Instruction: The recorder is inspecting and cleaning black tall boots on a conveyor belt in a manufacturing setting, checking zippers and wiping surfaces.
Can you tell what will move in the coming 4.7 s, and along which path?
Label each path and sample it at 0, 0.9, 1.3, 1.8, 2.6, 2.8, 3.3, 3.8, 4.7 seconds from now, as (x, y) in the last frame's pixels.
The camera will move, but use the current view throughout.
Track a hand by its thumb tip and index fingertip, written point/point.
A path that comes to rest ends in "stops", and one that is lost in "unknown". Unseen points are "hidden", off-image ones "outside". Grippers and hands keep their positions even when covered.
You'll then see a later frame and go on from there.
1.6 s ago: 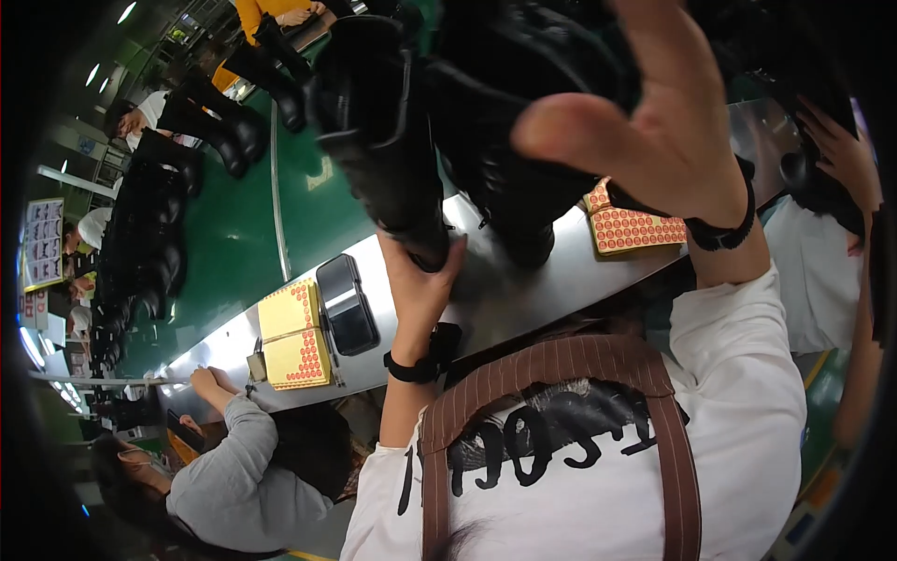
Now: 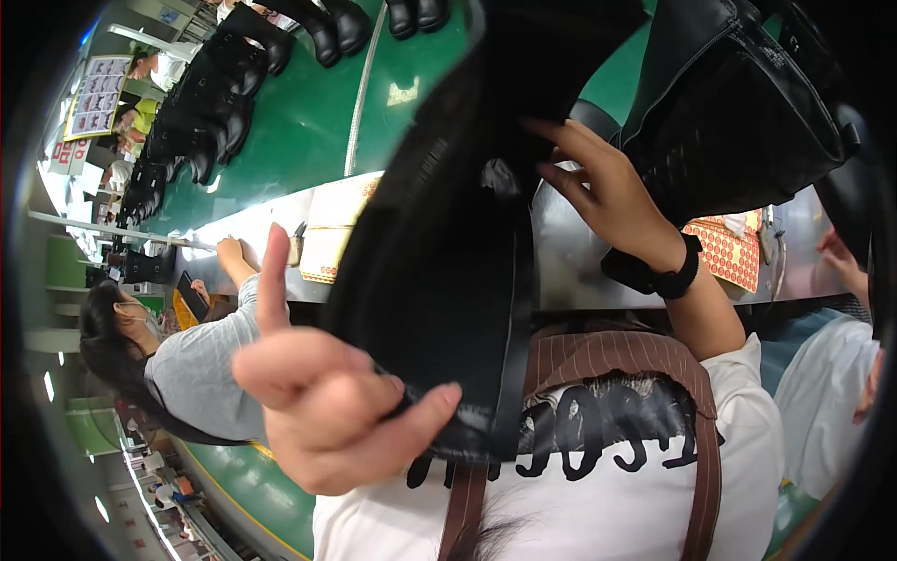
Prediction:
tall black quilted boot: (455, 224) (427, 139) (416, 151) (417, 154) (410, 159) stops
tall black quilted boot: (715, 126) (715, 126) (715, 126) (715, 126) (684, 140) (688, 135) (703, 150) (701, 147) (685, 137)
left hand: (442, 431)/(457, 399) (508, 248)/(461, 217) (502, 247)/(476, 232) (513, 245)/(478, 216) (602, 179)/(596, 132) (604, 139)/(595, 121) (598, 226)/(587, 207) (601, 215)/(600, 232) (487, 300)/(458, 294)
right hand: (550, 171)/(534, 126) (521, 217)/(526, 218) (516, 223)/(521, 238) (520, 46)/(505, 139) (747, 240)/(760, 240) (727, 207)/(766, 225) (689, 240)/(747, 183) (619, 248)/(628, 219) (623, 244)/(629, 200)

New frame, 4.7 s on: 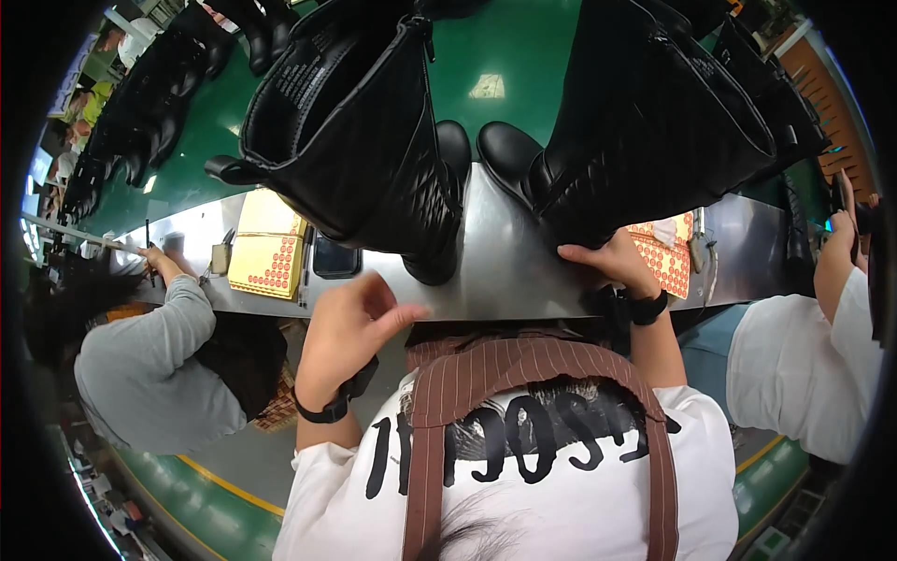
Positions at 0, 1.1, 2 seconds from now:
tall black quilted boot: (374, 161) (530, 210) (462, 29)
tall black quilted boot: (631, 147) (646, 246) (568, 39)
left hand: (420, 310)/(389, 304) (490, 204)/(483, 128) (419, 123)/(461, 107)
right hand: (564, 252)/(569, 209) (611, 141)/(567, 126) (610, 131)/(570, 117)

